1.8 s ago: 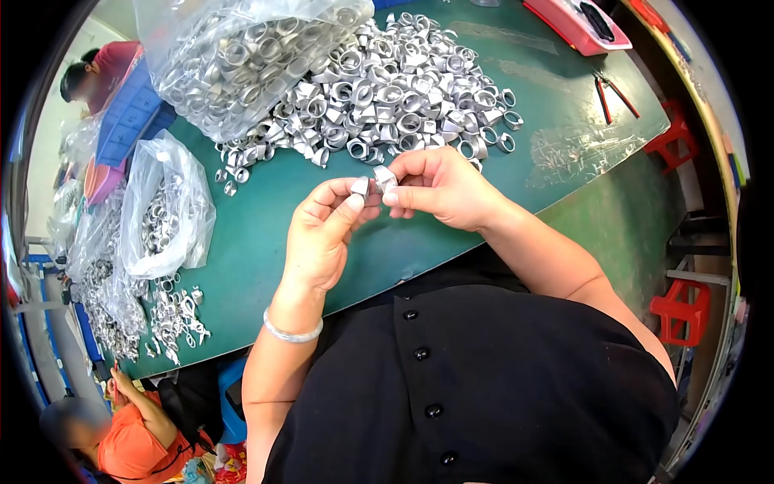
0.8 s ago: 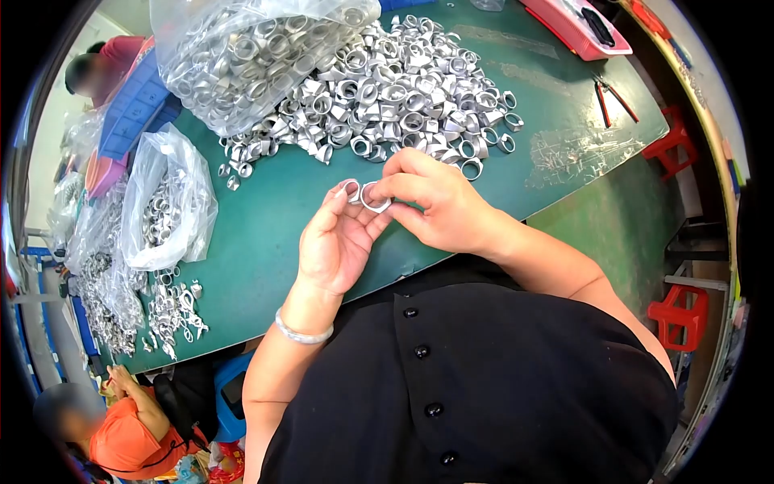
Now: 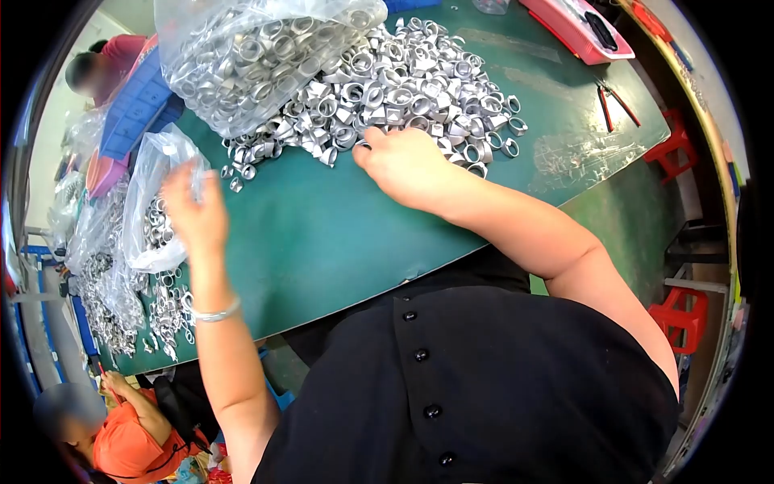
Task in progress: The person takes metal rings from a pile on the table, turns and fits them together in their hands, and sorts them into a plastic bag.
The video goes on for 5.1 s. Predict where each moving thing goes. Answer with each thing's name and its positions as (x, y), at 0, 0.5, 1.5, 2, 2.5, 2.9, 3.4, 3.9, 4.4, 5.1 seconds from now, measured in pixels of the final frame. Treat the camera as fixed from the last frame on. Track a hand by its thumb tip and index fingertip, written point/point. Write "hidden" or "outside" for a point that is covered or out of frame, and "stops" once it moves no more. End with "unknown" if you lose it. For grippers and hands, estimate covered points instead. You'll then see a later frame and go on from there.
silver metal ring: (328, 157) (326, 157) (374, 210) (378, 214) (377, 216) (370, 216) (368, 213) (370, 215) hidden hidden
silver metal ring: (379, 160) (376, 163) (369, 198) (373, 203) (375, 207) (390, 206) (391, 205) (400, 190) (414, 166) (413, 172)
left hand: (207, 176)/(193, 160) (326, 166)/(316, 158) (367, 205)/(363, 199) (371, 215)/(368, 200) (373, 219)/(370, 199) (364, 212)/(366, 196) (359, 208)/(365, 197) (362, 209)/(369, 203) (381, 187)/(372, 165) (393, 186)/(387, 160)
right hand: (379, 167)/(374, 159) (384, 172)/(385, 167) (373, 195)/(370, 195) (381, 201)/(376, 200) (392, 213)/(385, 204) (391, 216)/(381, 205) (393, 200)/(380, 196) (404, 192)/(390, 185) (418, 171)/(404, 153) (424, 188)/(413, 136)

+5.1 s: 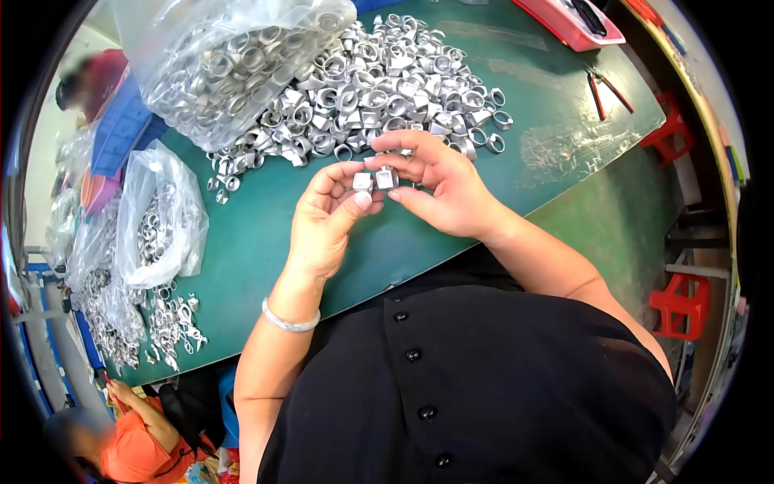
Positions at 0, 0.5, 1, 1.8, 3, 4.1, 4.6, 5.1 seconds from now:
silver metal ring: hidden hidden (338, 236) (338, 236) (338, 236) (338, 236) (335, 241) (523, 126)
silver metal ring: (386, 179) (361, 195) (202, 219) hidden hidden hidden hidden hidden
silver metal ring: (363, 183) (346, 193) (199, 207) hidden hidden hidden hidden hidden
silver metal ring: (343, 152) (343, 152) (343, 152) (346, 153) (347, 208) (295, 208) hidden hidden
silver metal ring: (397, 190) (397, 190) (397, 190) (400, 192) (357, 209) (301, 200) hidden hidden
left hand: (367, 194)/(362, 167) (331, 198)/(347, 176) (179, 205)/(193, 190) (356, 159)/(336, 145) (356, 213)/(354, 195) (282, 200)/(305, 191) (138, 218)/(133, 218) (374, 195)/(370, 164)
right hand: (399, 194)/(383, 142) (371, 207)/(356, 180) (400, 159)/(389, 143) (407, 202)/(401, 182) (377, 222)/(356, 178) (359, 210)/(341, 196) (353, 246)/(331, 230) (523, 134)/(528, 121)

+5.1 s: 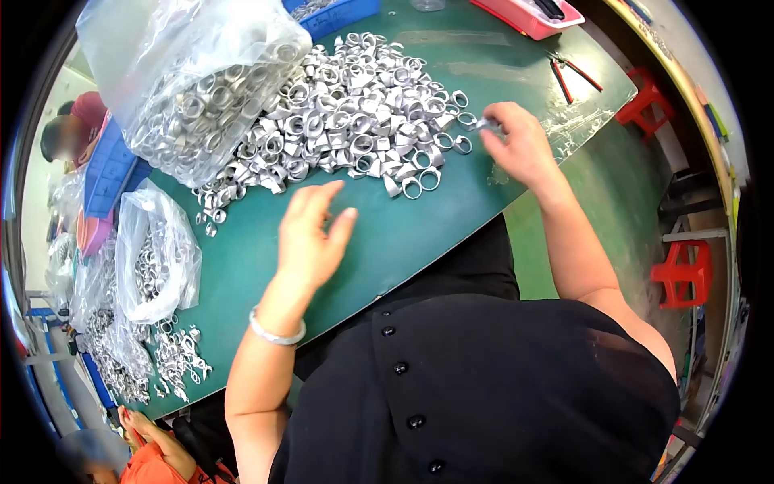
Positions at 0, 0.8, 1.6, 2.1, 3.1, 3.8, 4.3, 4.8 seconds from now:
silver metal ring: (486, 123) (508, 130) stops
silver metal ring: (392, 186) (378, 203) (340, 238) (332, 230) (312, 257) hidden hidden hidden
silver metal ring: hidden (444, 167) (358, 229) (353, 227) (313, 248) hidden hidden hidden
silver metal ring: (412, 188) (412, 188) (412, 188) (412, 188) (412, 188) (412, 188) (406, 189) (381, 210)
silver metal ring: (429, 179) (429, 179) hidden hidden hidden (428, 186) (429, 187) (398, 202)
left hand: (348, 212)/(340, 183) (381, 210)/(374, 191) (318, 230)/(340, 210) (306, 227)/(336, 213) (280, 230)/(316, 218) (223, 210)/(212, 199) (415, 199)/(392, 182) (388, 224)/(380, 195)
right hand: (487, 131)/(489, 117) (452, 167)/(450, 158) (373, 240)/(373, 229) (368, 241)/(348, 217) (374, 209)/(363, 189) (437, 194)/(431, 167) (441, 196)/(438, 172) (403, 212)/(394, 188)

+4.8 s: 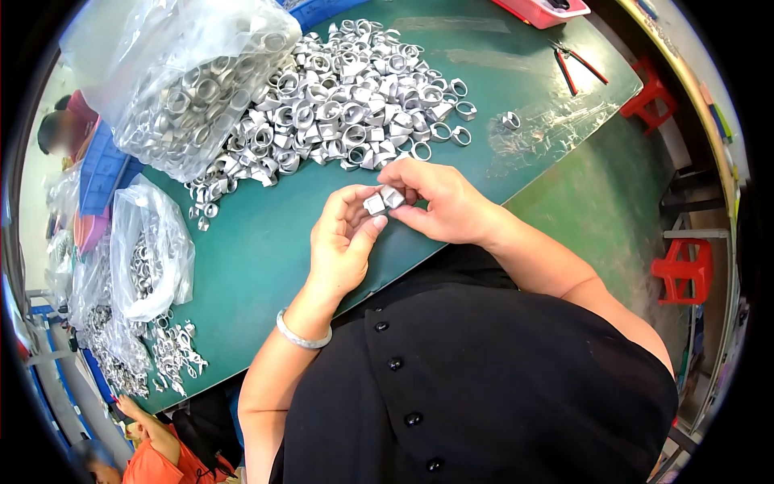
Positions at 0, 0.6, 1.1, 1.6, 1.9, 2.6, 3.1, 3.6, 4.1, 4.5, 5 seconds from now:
silver metal ring: (374, 204) (337, 223) (119, 259) hidden hidden hidden hidden hidden hidden hidden hidden
silver metal ring: (391, 196) (345, 217) (122, 255) hidden hidden hidden hidden hidden hidden hidden hidden
silver metal ring: hidden hidden hidden (399, 172) (405, 166) (369, 204) (389, 198) (388, 201) (378, 209) (372, 208) (367, 207)
silver metal ring: hidden hidden hidden hidden (369, 163) (343, 206) (419, 145) (459, 104) (449, 104) (417, 79) hidden
left hand: (380, 219)/(372, 189) (344, 231)/(344, 196) (122, 257)/(113, 245) (352, 198)/(347, 174) (369, 176)/(361, 163) (350, 212)/(352, 205) (386, 207)/(383, 188) (387, 227)/(387, 203) (380, 225)/(377, 212) (375, 222)/(371, 212) (371, 222)/(364, 212)
right hand: (396, 207)/(386, 182) (364, 229)/(341, 200) (409, 161)/(404, 143) (409, 179)/(406, 166) (404, 178)/(405, 171) (382, 222)/(367, 193) (425, 157)/(419, 133) (461, 115)/(462, 90) (450, 120)/(456, 87) (415, 80)/(413, 71) (337, 10)/outside

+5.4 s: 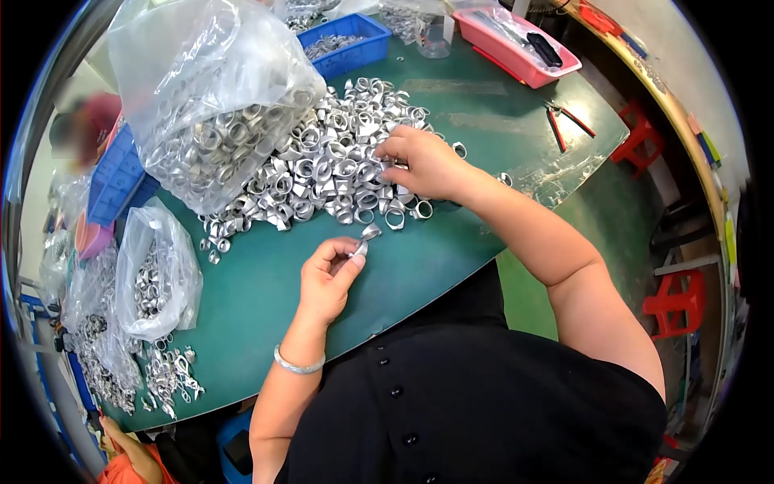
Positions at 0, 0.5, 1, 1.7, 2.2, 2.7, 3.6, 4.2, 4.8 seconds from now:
silver metal ring: (360, 248) (343, 246) (330, 255) (324, 245) (328, 250) (332, 265) hidden hidden hidden
silver metal ring: hidden (368, 181) (351, 230) (353, 228) (350, 230) (340, 252) hidden hidden hidden
silver metal ring: hidden hidden hidden hidden hidden hidden hidden (314, 190) (319, 220)
silver metal ring: hidden hidden hidden hidden hidden hidden hidden (358, 175) (336, 208)
left hand: (362, 258)/(358, 252) (348, 255)/(336, 235) (345, 266)/(327, 238) (317, 250)/(320, 227) (306, 243)/(333, 242) (311, 248)/(340, 243) (236, 226)/(223, 208) (316, 193)/(305, 193) (342, 228)/(321, 203)
right hand: (390, 176)/(382, 157) (369, 197)/(364, 172) (367, 243)/(347, 215) (365, 224)/(353, 216) (366, 221)/(355, 224) (351, 258)/(339, 251) (364, 181)/(362, 178) (364, 186)/(356, 167) (349, 220)/(333, 195)

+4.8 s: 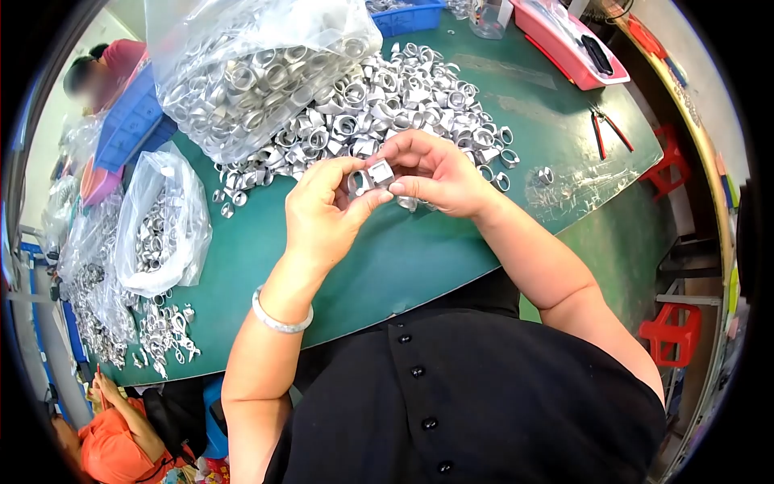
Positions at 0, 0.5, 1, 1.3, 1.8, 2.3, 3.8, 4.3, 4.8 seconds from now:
silver metal ring: (359, 183) (355, 190) (357, 219) (176, 217) hidden hidden hidden hidden hidden
silver metal ring: (381, 172) (379, 175) (367, 223) (177, 209) hidden hidden hidden hidden hidden
silver metal ring: hidden hidden hidden hidden (337, 172) (359, 154) (330, 224) hidden hidden
silver metal ring: hidden hidden hidden hidden (388, 156) (400, 151) (345, 219) hidden hidden
left hand: (383, 195)/(364, 164) (330, 174)/(368, 181) (334, 192)/(371, 193) (163, 204)/(169, 191) (328, 180)/(343, 153) (360, 155)/(355, 154) (316, 213)/(332, 216) (119, 216)/(103, 215) (385, 256)/(382, 244)
right hand: (395, 188)/(380, 158) (390, 189)/(376, 169) (380, 227)/(366, 198) (401, 156)/(400, 141) (399, 166)/(398, 159) (409, 162)/(400, 152) (377, 218)/(367, 212) (413, 206)/(408, 195) (416, 215)/(411, 205)

